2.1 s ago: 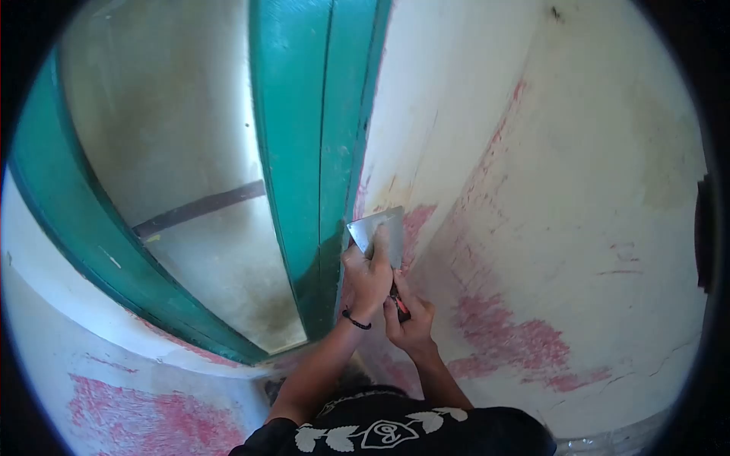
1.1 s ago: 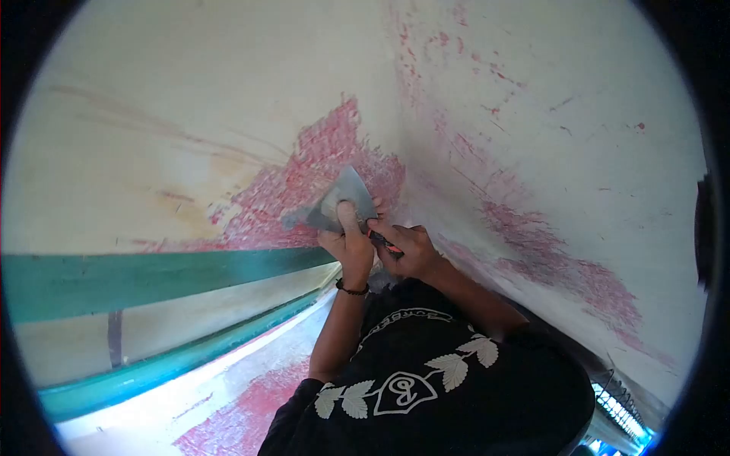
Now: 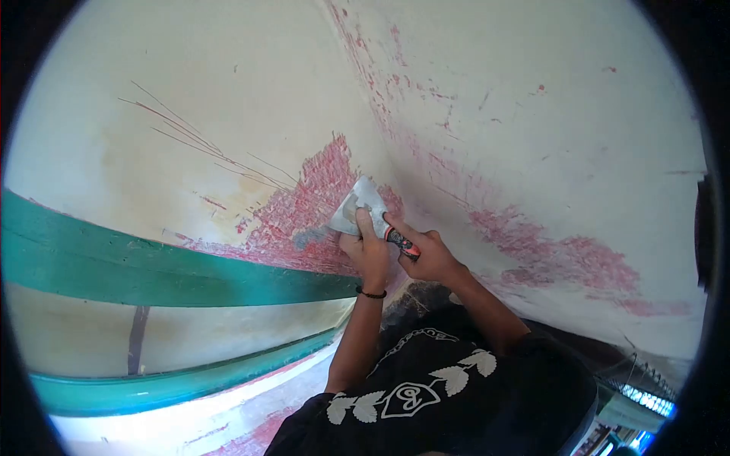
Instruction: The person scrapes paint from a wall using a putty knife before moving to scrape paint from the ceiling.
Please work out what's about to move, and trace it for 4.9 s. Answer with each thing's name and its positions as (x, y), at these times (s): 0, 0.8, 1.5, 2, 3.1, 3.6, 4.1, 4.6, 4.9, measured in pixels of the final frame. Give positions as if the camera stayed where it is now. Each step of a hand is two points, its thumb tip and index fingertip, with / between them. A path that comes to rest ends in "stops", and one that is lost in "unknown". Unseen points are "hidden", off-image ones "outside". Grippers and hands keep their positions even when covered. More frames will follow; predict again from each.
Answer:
putty knife with black and orange handle: (375, 222) (366, 211) (355, 201) (348, 192) (314, 153) outside hidden (163, 303) (234, 413)
left hand: (358, 209)/(371, 209) (346, 193)/(356, 192) (325, 176)/(347, 170) (318, 179)/(335, 193) (329, 141)/(330, 124) outside unknown
right hand: (405, 257)/(388, 214) (405, 251)/(382, 203) (401, 246)/(369, 186) (392, 242)/(372, 189) (369, 207)/(339, 148) unknown

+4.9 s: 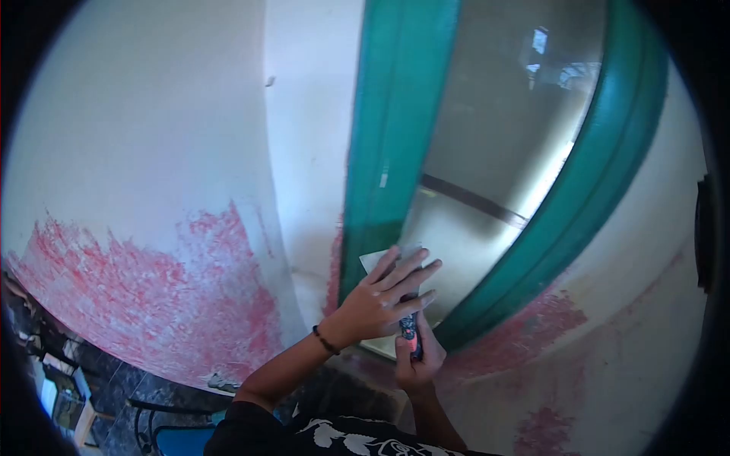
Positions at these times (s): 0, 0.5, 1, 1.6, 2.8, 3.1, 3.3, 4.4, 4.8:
putty knife with black and orange handle: (401, 301) (277, 250) (239, 243) (219, 182) outside (204, 115) (228, 226) (222, 204) (210, 163)
left hand: (411, 317)/(429, 296) (294, 263)/(295, 251) (262, 246)/(253, 239) (242, 173)/(234, 170) outside outside/(209, 4) (249, 217)/(239, 212) (245, 197)/(232, 197) (238, 160)/(224, 160)
right hand: (402, 337)/(417, 310) (298, 288)/(296, 268) (261, 282)/(264, 274) (241, 215)/(239, 175) outside (213, 26)/(223, 28) (242, 260)/(240, 237) (239, 242)/(235, 228) (232, 205)/(230, 200)

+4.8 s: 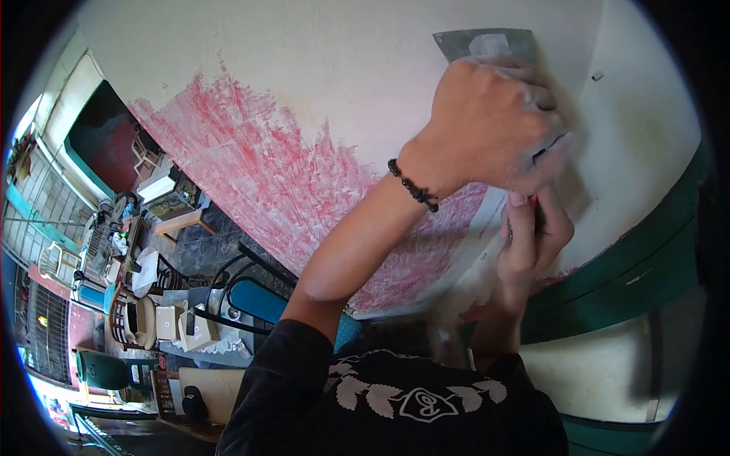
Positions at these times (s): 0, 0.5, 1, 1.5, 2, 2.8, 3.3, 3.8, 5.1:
putty knife with black and orange handle: (508, 125) (484, 88) (453, 298) (509, 285) (509, 283) (531, 284) (566, 260) (612, 227) hidden
left hand: (545, 150)/(526, 135) (529, 100)/(520, 90) (462, 304)/(458, 298) (507, 278)/(507, 279) (519, 266)/(525, 271) (543, 262)/(546, 272) (581, 236)/(582, 248) (632, 185)/(632, 204) unknown
right hand: (509, 197)/(505, 184) (499, 178)/(494, 153) (436, 324)/(450, 314) (481, 301)/(508, 298) (485, 298)/(516, 298) (505, 302)/(537, 297) (537, 285)/(570, 276) (592, 256)/(629, 239) unknown

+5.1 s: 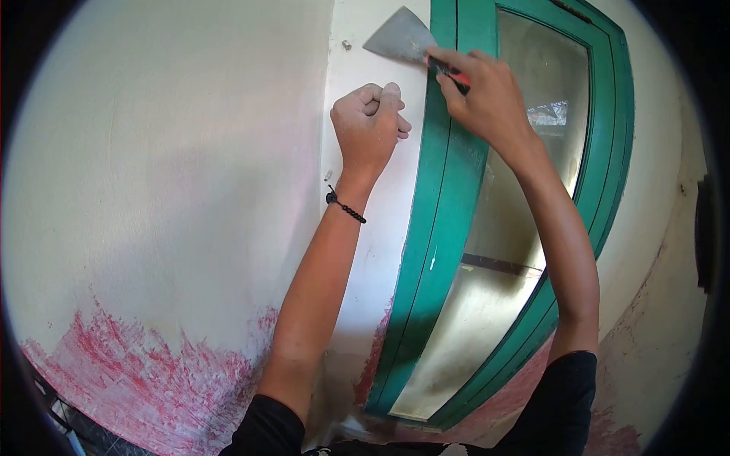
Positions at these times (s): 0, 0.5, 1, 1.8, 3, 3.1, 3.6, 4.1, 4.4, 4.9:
putty knife with black and orange handle: (422, 52) (402, 190) (358, 375) (353, 399) (493, 434) (493, 429) (496, 419) stops
left hand: (393, 83)/(400, 109) (333, 227)/(347, 232) (359, 363)/(365, 371) (350, 395)/(356, 400) (502, 424)/(498, 428) (502, 421)/(498, 426) (504, 420)/(500, 422) (505, 423)/(498, 425) stops
right hand: (452, 78)/(435, 58) (416, 239)/(404, 192) (355, 396)/(364, 374) (356, 420)/(362, 398) (500, 431)/(500, 426) (497, 427)/(497, 423) (492, 423)/(493, 421) (498, 425)/(497, 423) stops

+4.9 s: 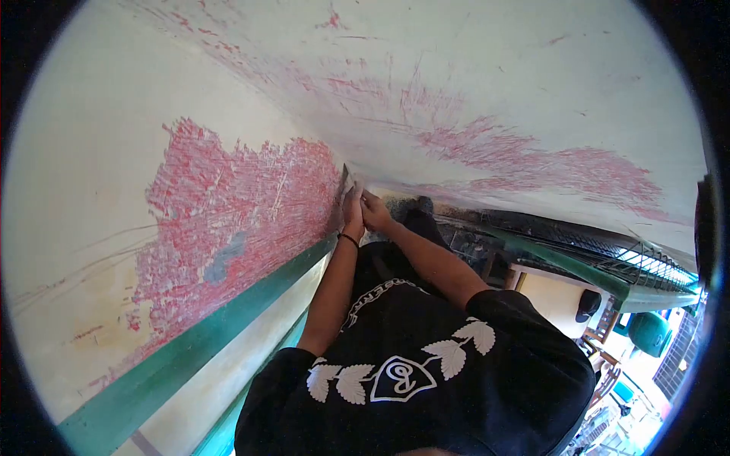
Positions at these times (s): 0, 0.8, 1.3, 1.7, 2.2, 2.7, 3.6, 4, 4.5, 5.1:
putty knife with black and orange handle: (351, 189) (352, 195) (355, 195) (447, 212) (579, 286) (520, 232) (504, 221) (510, 222) stops
left hand: (356, 185)/(360, 185) (363, 190)/(355, 185) (362, 185)/(360, 179) (396, 186)/(397, 182) (489, 222)/(497, 225) (472, 186)/(489, 199) (501, 218)/(496, 210) (498, 221)/(497, 208) (495, 213)/(495, 201) (494, 215)/(488, 210)
right hand: (355, 200)/(355, 183) (354, 213)/(354, 200) (366, 211)/(366, 187) (453, 232)/(459, 221) (594, 275)/(599, 271) (524, 234)/(522, 240) (501, 243)/(503, 239) (507, 239)/(506, 242) (502, 235)/(502, 244) (504, 250)/(502, 256)

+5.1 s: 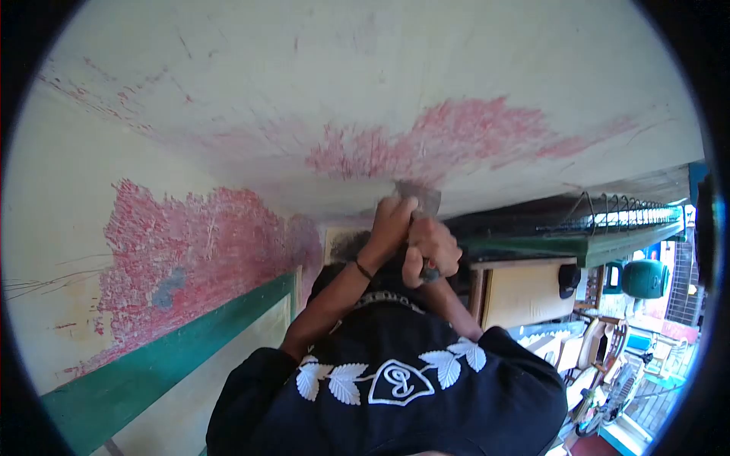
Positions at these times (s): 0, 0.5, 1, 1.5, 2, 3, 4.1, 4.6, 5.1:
putty knife with black and orange handle: (422, 220) (421, 219) (416, 218) (410, 217) (410, 217) (402, 218) (411, 221) stops
left hand: (414, 216)/(408, 214) (413, 207)/(409, 211) (407, 200)/(399, 212) (397, 201)/(394, 214) (401, 199)/(399, 213) (394, 192)/(395, 211) (398, 200)/(396, 219) (399, 197)/(398, 217) (408, 204)/(401, 212)
right hand: (412, 240)/(415, 247) (412, 226)/(413, 231) (408, 222)/(409, 229) (408, 225)/(408, 232) (407, 223)/(409, 229) (401, 220)/(402, 227) (401, 228)/(404, 236) (408, 234)/(408, 242) (407, 225)/(410, 233)

